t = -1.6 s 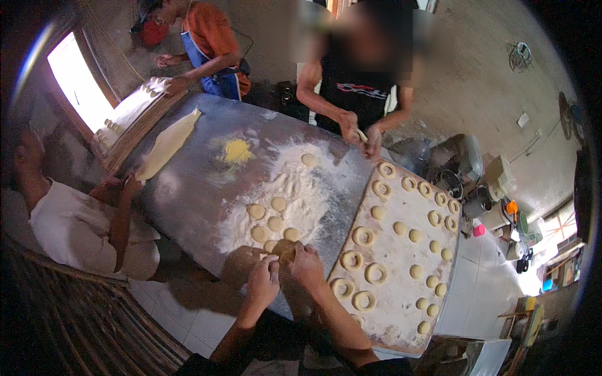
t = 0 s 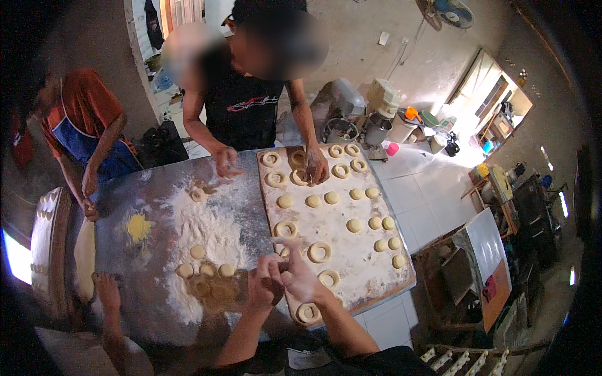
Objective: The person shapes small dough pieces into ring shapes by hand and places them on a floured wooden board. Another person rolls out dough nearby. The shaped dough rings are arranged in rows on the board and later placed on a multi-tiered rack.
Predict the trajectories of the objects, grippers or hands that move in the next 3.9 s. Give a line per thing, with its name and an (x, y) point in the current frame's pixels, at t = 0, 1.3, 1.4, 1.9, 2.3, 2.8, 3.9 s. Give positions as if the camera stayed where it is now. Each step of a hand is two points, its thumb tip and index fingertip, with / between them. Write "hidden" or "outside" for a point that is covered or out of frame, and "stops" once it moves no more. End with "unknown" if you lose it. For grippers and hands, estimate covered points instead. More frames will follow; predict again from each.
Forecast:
dough piece shaped into a ring: (282, 267) (308, 226) stops
dough piece shaped into a ring: (398, 261) (398, 261) (398, 261) (398, 261) (398, 264) (224, 241) (235, 270)
dough piece shaped into a ring: (354, 226) (354, 226) (354, 226) (354, 226) (356, 230) (232, 277) (244, 291)
left hand: (274, 262)/(276, 256) (302, 224)/(285, 203) (302, 229)/(287, 206) (326, 224)/(317, 208) (357, 237)/(350, 227) (244, 279)/(237, 274) (222, 265)/(229, 257)
right hand: (284, 262)/(279, 250) (308, 224)/(317, 200) (308, 226)/(316, 202) (353, 241)/(360, 225) (391, 261)/(396, 254) (228, 243)/(222, 230) (249, 257)/(247, 242)

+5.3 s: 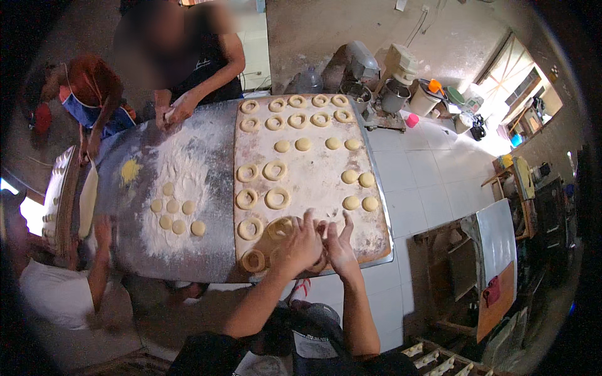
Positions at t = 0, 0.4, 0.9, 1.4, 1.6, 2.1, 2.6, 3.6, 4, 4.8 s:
dough piece shaped into a ring: (322, 244) (311, 249) (310, 255) stops
dough piece shaped into a ring: (198, 227) (198, 227) (191, 228) (169, 211) (171, 207) (229, 196) (329, 240) (345, 247) (345, 252) (345, 252)
dough piece shaped into a ring: (188, 207) (188, 207) (188, 207) (188, 207) (188, 207) (188, 207) (188, 207) (188, 207) (188, 207) (173, 207)
left hand: (320, 227)/(310, 212) (312, 254)/(300, 223) (196, 243)/(194, 237) (180, 225)/(176, 216) (179, 213)/(169, 197) (223, 200)/(230, 198) (316, 225)/(323, 219) (344, 248)/(344, 215) (243, 237)/(238, 221) (168, 213)/(166, 208)
right hand: (329, 229)/(344, 217) (317, 251)/(338, 222) (204, 226)/(205, 218) (184, 210)/(187, 188) (179, 207)/(180, 188) (222, 206)/(232, 184) (339, 227)/(342, 215) (349, 250)/(375, 234) (272, 224)/(278, 210) (173, 211)/(179, 193)

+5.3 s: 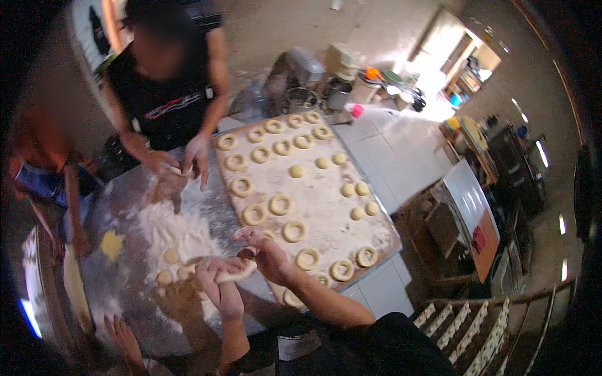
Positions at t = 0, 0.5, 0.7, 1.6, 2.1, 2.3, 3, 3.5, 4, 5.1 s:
dough piece shaped into a ring: (237, 271) (345, 257) (375, 245) (388, 240) (385, 239) (387, 235) (387, 242) stops
dough piece shaped into a ring: (372, 209) (372, 209) (372, 209) (372, 209) (372, 209) (372, 209) (328, 215) (197, 265) (189, 271) (347, 238)
dough piece shaped into a ring: (357, 213) (357, 213) (357, 213) (357, 213) (357, 213) (357, 213) (298, 238) (222, 290) stops
left hand: (228, 272)/(213, 262) (337, 244)/(336, 238) (366, 236)/(365, 230) (383, 228)/(372, 210) (378, 244)/(375, 217) (380, 241)/(376, 216) (305, 245)/(301, 233) (204, 270)/(196, 267) (194, 272)/(178, 261) (325, 233)/(321, 226)
right hand: (244, 249)/(233, 233) (353, 243)/(341, 227) (378, 241)/(374, 222) (391, 233)/(400, 221) (381, 241)/(390, 223) (382, 239)/(391, 221) (317, 218)/(316, 208) (210, 260)/(209, 249) (194, 263)/(186, 234) (351, 223)/(332, 219)

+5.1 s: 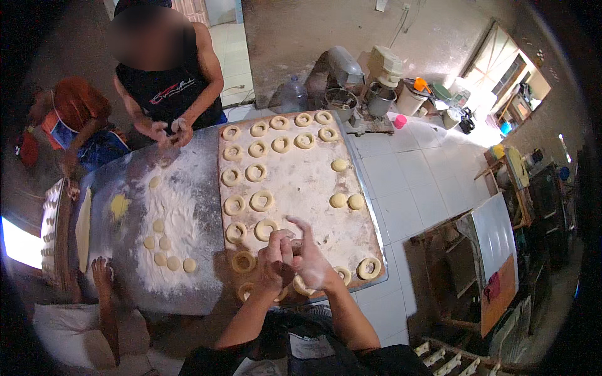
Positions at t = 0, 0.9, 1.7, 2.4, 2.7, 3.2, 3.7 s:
dough piece shaped into a ring: (294, 251) (307, 238) (302, 252) stops
dough piece shaped into a ring: (189, 265) (189, 265) (191, 265) (156, 258) (151, 257) (176, 245) (284, 260)
left hand: (283, 239)/(284, 231) (298, 225)/(278, 211) (203, 274)/(193, 265) (166, 269)/(160, 262) (162, 255)/(153, 244) (174, 247)/(189, 238) (269, 240)/(270, 234)
right hand: (305, 236)/(295, 226) (311, 226)/(328, 210) (208, 262)/(212, 254) (172, 255)/(169, 239) (167, 255)/(162, 240) (188, 242)/(192, 222) (288, 243)/(286, 222)

